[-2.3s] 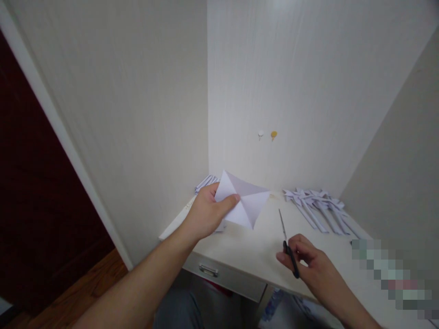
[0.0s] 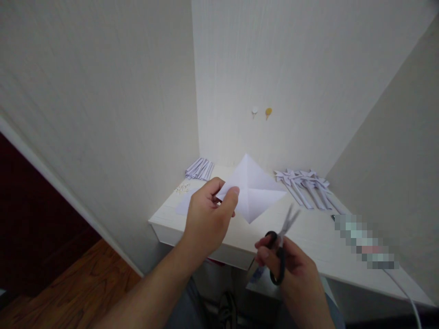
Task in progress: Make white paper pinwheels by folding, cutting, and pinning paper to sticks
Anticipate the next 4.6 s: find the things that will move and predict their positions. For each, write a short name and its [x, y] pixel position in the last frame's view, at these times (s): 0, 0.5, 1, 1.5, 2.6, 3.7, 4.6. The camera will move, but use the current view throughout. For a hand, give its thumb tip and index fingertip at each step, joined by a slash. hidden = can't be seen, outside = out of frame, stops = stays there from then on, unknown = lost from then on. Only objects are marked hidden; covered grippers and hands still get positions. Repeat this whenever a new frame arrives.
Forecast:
creased white paper square: [248, 189] [261, 199] [257, 194] [251, 187] [254, 191] [251, 190] [254, 194]
black-handled scissors: [281, 238] [304, 203] [292, 200] [259, 246] [259, 241] stops
left hand: [238, 189]/[233, 202] [250, 202]/[246, 210] [242, 194]/[238, 208] [236, 189]/[231, 206] [238, 192]/[233, 210] [244, 202]/[238, 224] [246, 206]/[239, 227]
right hand: [257, 244]/[260, 241] [274, 206]/[278, 206] [270, 208]/[271, 210] [246, 263]/[247, 266] [244, 262]/[251, 270] [243, 263]/[258, 275] [244, 257]/[258, 270]

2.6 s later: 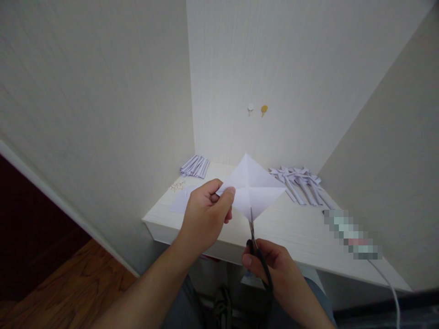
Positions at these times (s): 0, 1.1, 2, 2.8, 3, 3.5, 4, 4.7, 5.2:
left hand: [233, 189]/[227, 207] [239, 199]/[232, 220] [241, 202]/[234, 224] [242, 204]/[235, 225] stops
right hand: [238, 258]/[245, 265] [237, 259]/[252, 271] [239, 253]/[252, 266] stops

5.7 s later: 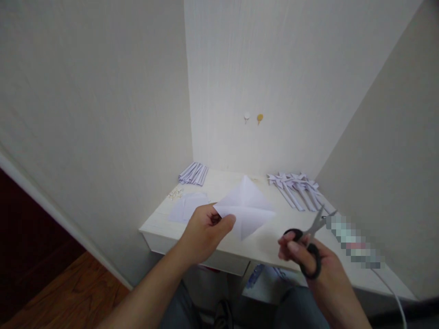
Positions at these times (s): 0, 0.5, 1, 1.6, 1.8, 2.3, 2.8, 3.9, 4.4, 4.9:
creased white paper square: [245, 207] [258, 216] [255, 216] [261, 215] [260, 216] [246, 194] [250, 192] [251, 197] stops
black-handled scissors: [308, 235] [290, 219] [282, 228] [290, 226] [287, 228] [270, 244] [267, 255] stops
left hand: [236, 218]/[231, 232] [248, 223]/[246, 225] [244, 217]/[240, 228] [259, 227]/[257, 241] [259, 229]/[257, 248] [247, 204]/[239, 230] [248, 209]/[241, 232] [248, 215]/[241, 241] stops
right hand: [282, 242]/[280, 245] [265, 224]/[268, 234] [260, 232]/[264, 246] [265, 227]/[268, 240] [264, 229]/[267, 242] [253, 264]/[251, 262] [251, 282]/[260, 287] [250, 284]/[262, 289] [250, 283]/[263, 289] [250, 280]/[264, 289]

